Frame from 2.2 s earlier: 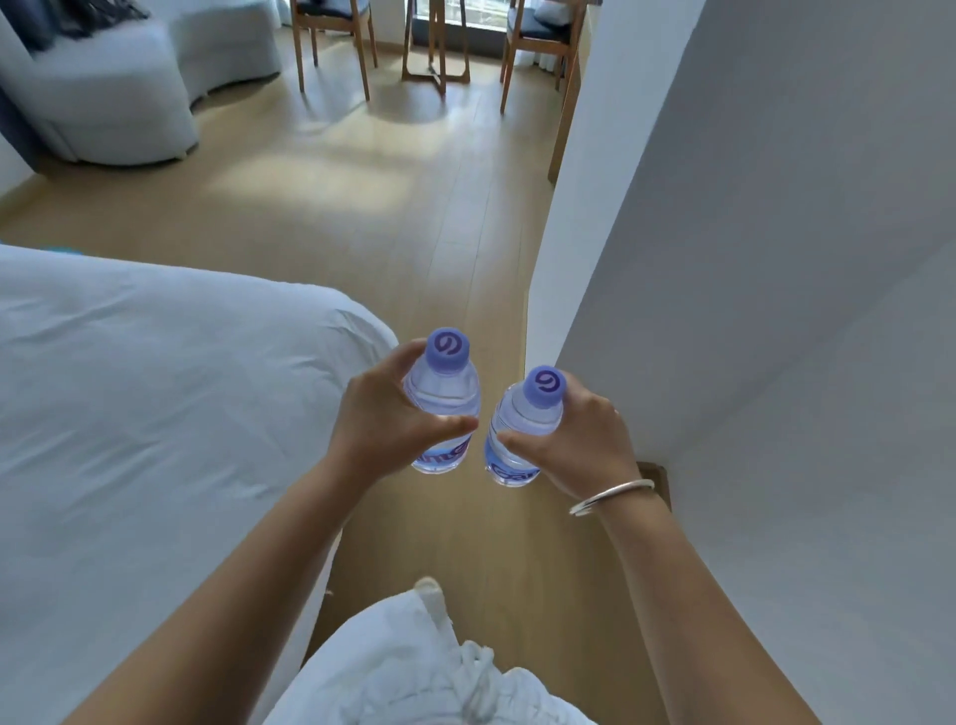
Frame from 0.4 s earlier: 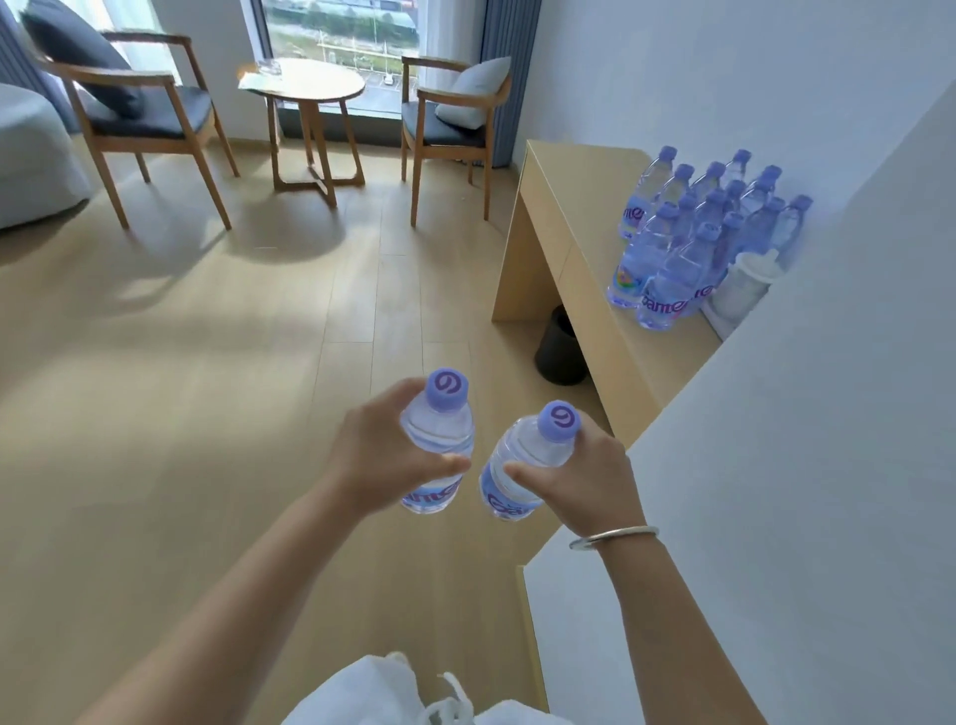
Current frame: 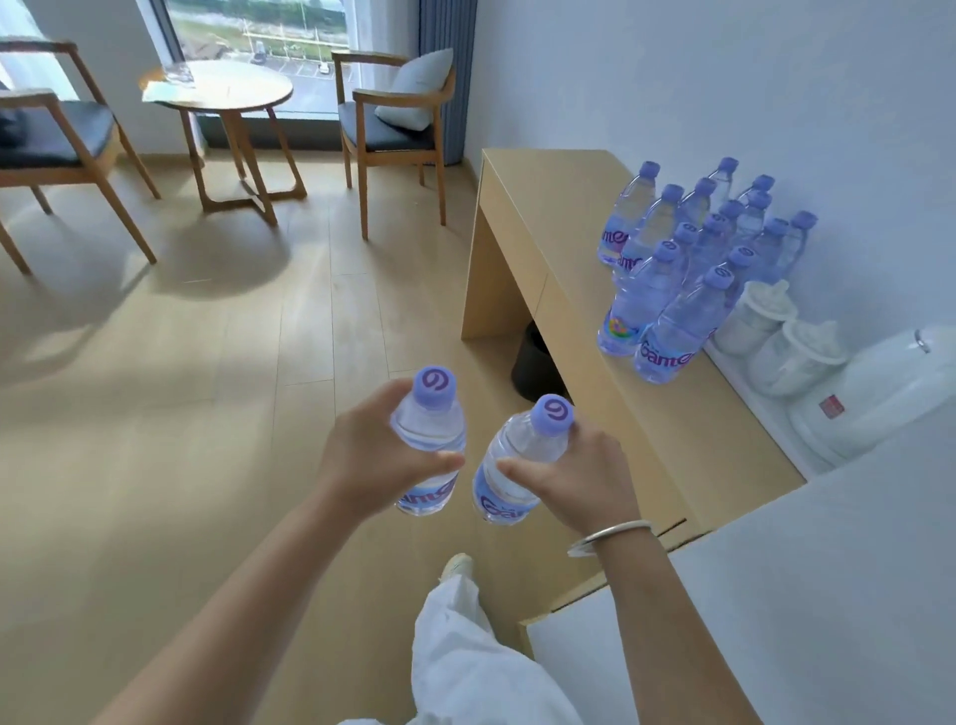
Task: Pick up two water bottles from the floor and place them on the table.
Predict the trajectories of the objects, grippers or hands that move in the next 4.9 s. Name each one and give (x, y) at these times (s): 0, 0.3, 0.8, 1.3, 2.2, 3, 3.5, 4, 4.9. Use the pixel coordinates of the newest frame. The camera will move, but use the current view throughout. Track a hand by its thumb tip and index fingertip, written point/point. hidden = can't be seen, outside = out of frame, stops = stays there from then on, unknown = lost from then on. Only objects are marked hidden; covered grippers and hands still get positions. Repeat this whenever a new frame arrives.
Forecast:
clear water bottle with purple cap: (427, 444) (476, 301) (545, 207) (603, 202) (598, 197) hidden hidden hidden hidden
clear water bottle with purple cap: (520, 460) (532, 322) (582, 217) (623, 211) (618, 214) hidden hidden hidden hidden
left hand: (461, 459)/(446, 403) (499, 313)/(489, 275) (559, 218)/(556, 190) (603, 219)/(620, 197) (580, 222)/(600, 201) (474, 467)/(515, 492) outside unknown
right hand: (502, 457)/(527, 430) (518, 322)/(535, 309) (568, 221)/(591, 217) (613, 213)/(631, 217) (595, 243)/(617, 251) (370, 553)/(397, 618) outside unknown

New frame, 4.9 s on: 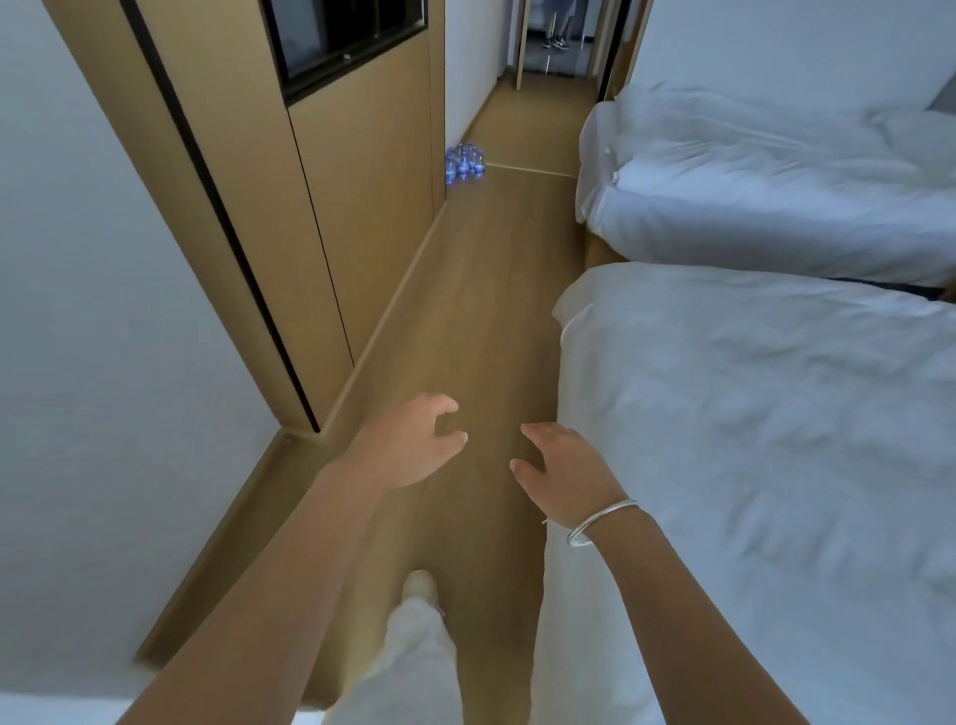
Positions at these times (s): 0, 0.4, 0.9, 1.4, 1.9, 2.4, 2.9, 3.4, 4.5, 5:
left hand: (464, 427)/(456, 397) (455, 269)/(450, 259) (479, 202)/(473, 199) (511, 146)/(504, 144) (504, 108)/(498, 107) (499, 92)/(494, 93) (511, 71)/(505, 74) (506, 69)/(500, 74) (490, 81)/(484, 86) (477, 145)/(465, 149)
right hand: (513, 453)/(520, 416) (493, 289)/(501, 275) (513, 220)/(519, 218) (547, 160)/(548, 156) (531, 115)/(533, 113) (527, 100)/(529, 100) (534, 75)/(535, 75) (529, 67)/(529, 66) (502, 74)/(503, 79) (486, 135)/(488, 140)

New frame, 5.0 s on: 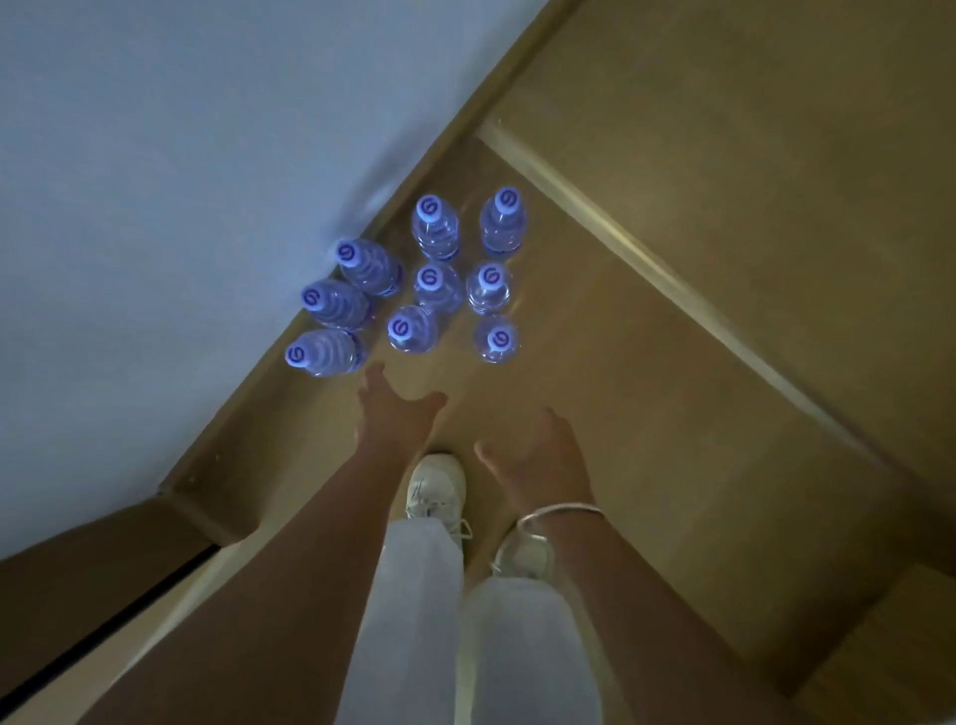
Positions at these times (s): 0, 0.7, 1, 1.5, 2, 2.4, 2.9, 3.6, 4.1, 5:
clear water bottle with purple cap: (412, 329) (411, 345) (381, 405) hidden hidden hidden hidden hidden hidden hidden
clear water bottle with purple cap: (496, 339) (494, 349) (470, 389) hidden hidden hidden hidden hidden hidden hidden
left hand: (443, 391)/(380, 361) (434, 363)/(403, 332) (408, 425)/(378, 386) unknown
right hand: (482, 441)/(514, 420) (472, 366)/(494, 329) (442, 422)/(463, 369) unknown

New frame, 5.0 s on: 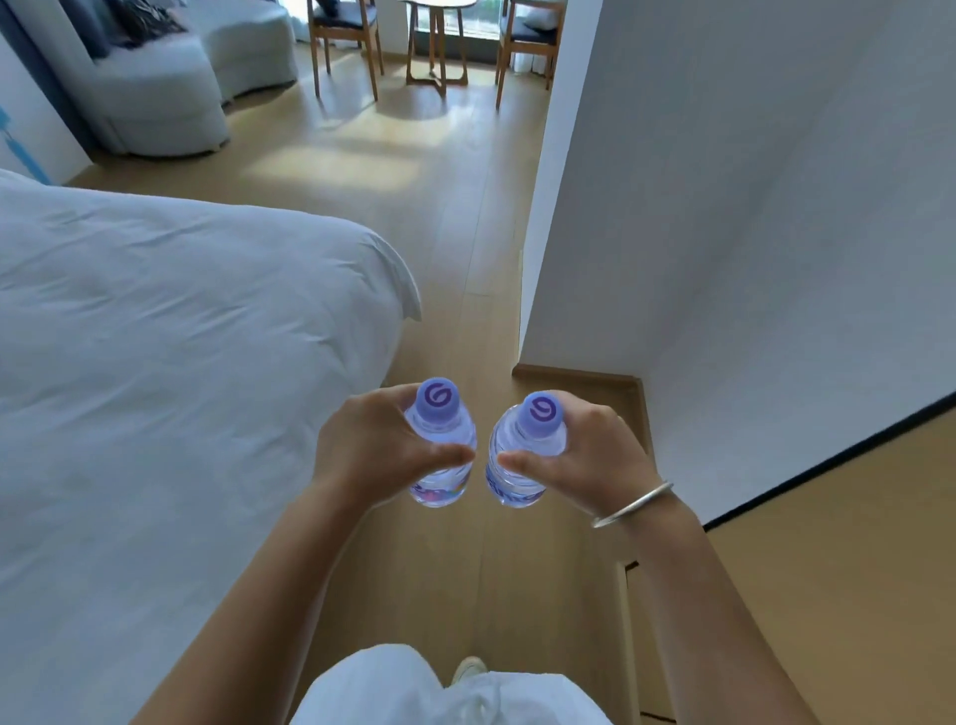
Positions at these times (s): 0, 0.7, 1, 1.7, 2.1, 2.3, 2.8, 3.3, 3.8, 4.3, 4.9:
clear water bottle with purple cap: (439, 444) (423, 192) (408, 144) (434, 50) (446, 30) (449, 8) outside outside outside outside outside
clear water bottle with purple cap: (524, 450) (473, 193) (460, 148) (473, 64) (475, 45) (473, 21) (493, 6) outside outside outside outside
left hand: (471, 452)/(454, 413) (444, 186)/(432, 179) (425, 133)/(415, 139) (447, 50)/(438, 39) (458, 30)/(451, 20) (457, 1)/(454, 7) outside outside outside outside outside
right hand: (498, 452)/(514, 415) (456, 189)/(473, 193) (447, 149)/(464, 144) (464, 66)/(474, 63) (468, 48)/(476, 46) (468, 27)/(475, 21) (489, 9)/(496, 8) outside outside outside outside

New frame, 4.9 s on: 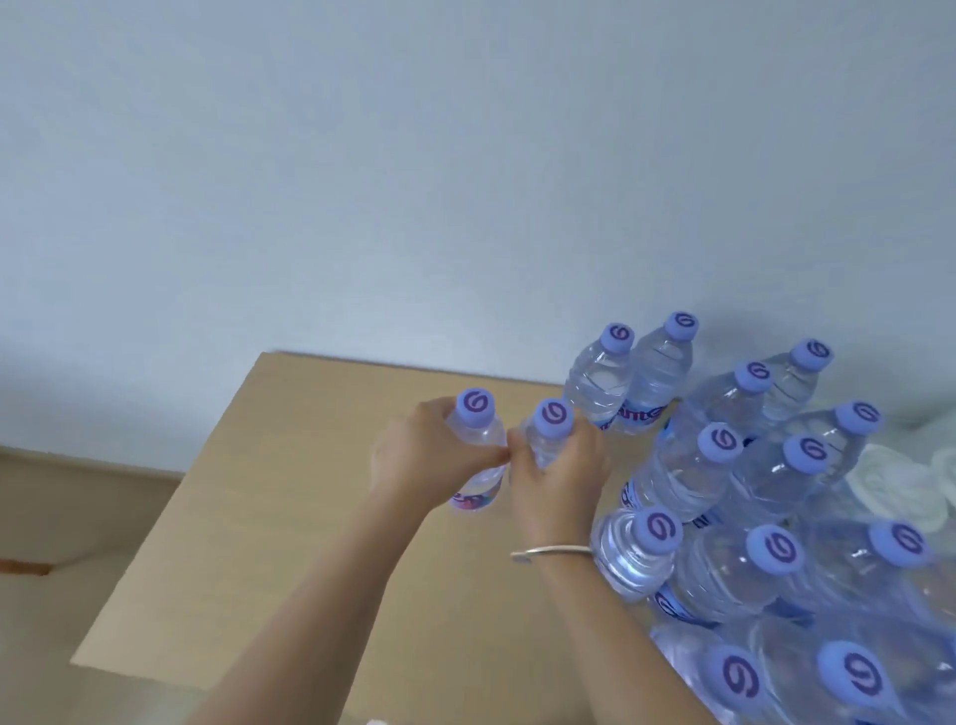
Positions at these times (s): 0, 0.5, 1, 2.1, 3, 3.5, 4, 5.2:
clear water bottle with purple cap: (476, 448) (498, 431) (490, 437) hidden hidden hidden hidden hidden
clear water bottle with purple cap: (547, 438) (585, 441) (570, 465) hidden hidden hidden hidden hidden
left hand: (518, 440)/(482, 436) (529, 437)/(515, 417) (484, 545)/(472, 500) unknown
right hand: (510, 427)/(542, 422) (567, 409)/(625, 409) (499, 489)/(577, 453) unknown

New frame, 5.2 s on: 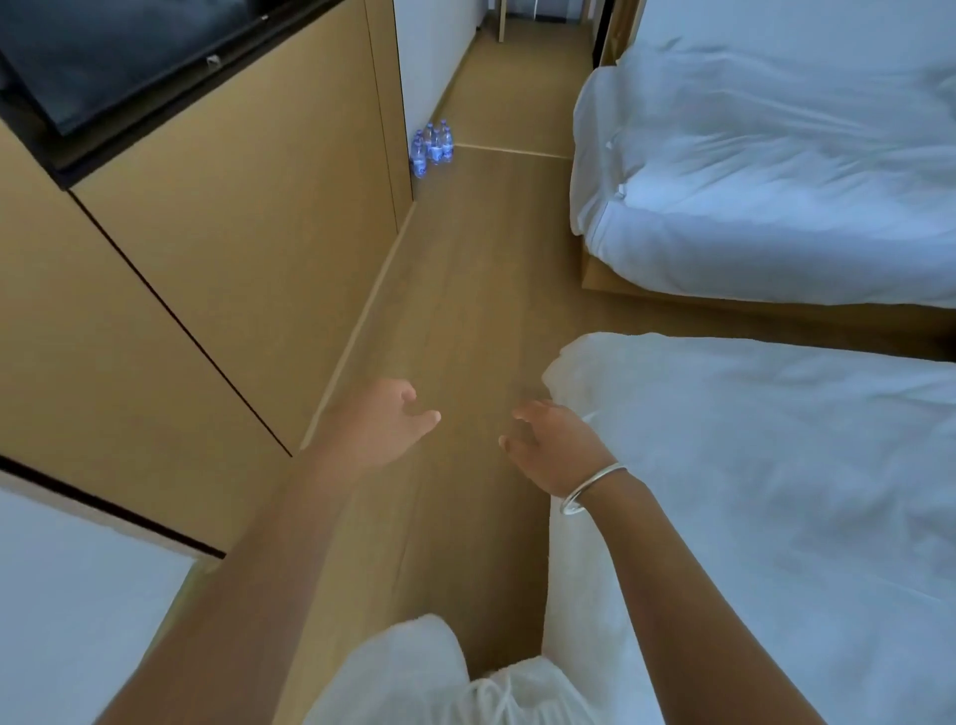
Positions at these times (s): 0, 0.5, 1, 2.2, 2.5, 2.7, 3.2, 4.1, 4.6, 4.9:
left hand: (439, 409)/(412, 390) (433, 221)/(416, 220) (445, 134)/(433, 137) (464, 18)/(455, 24) (465, 21)/(456, 27) (468, 18)/(460, 23) (470, 15)/(461, 21) (447, 116)/(437, 120) (444, 140)/(433, 144) (445, 133)/(437, 142)
right hand: (504, 434)/(512, 411) (490, 254)/(496, 246) (491, 154)/(497, 153) (489, 32)/(491, 35) (490, 27)/(492, 31) (493, 25)/(494, 28) (493, 20)/(493, 26) (459, 110)/(459, 114) (448, 143)/(446, 139) (452, 141)/(449, 138)

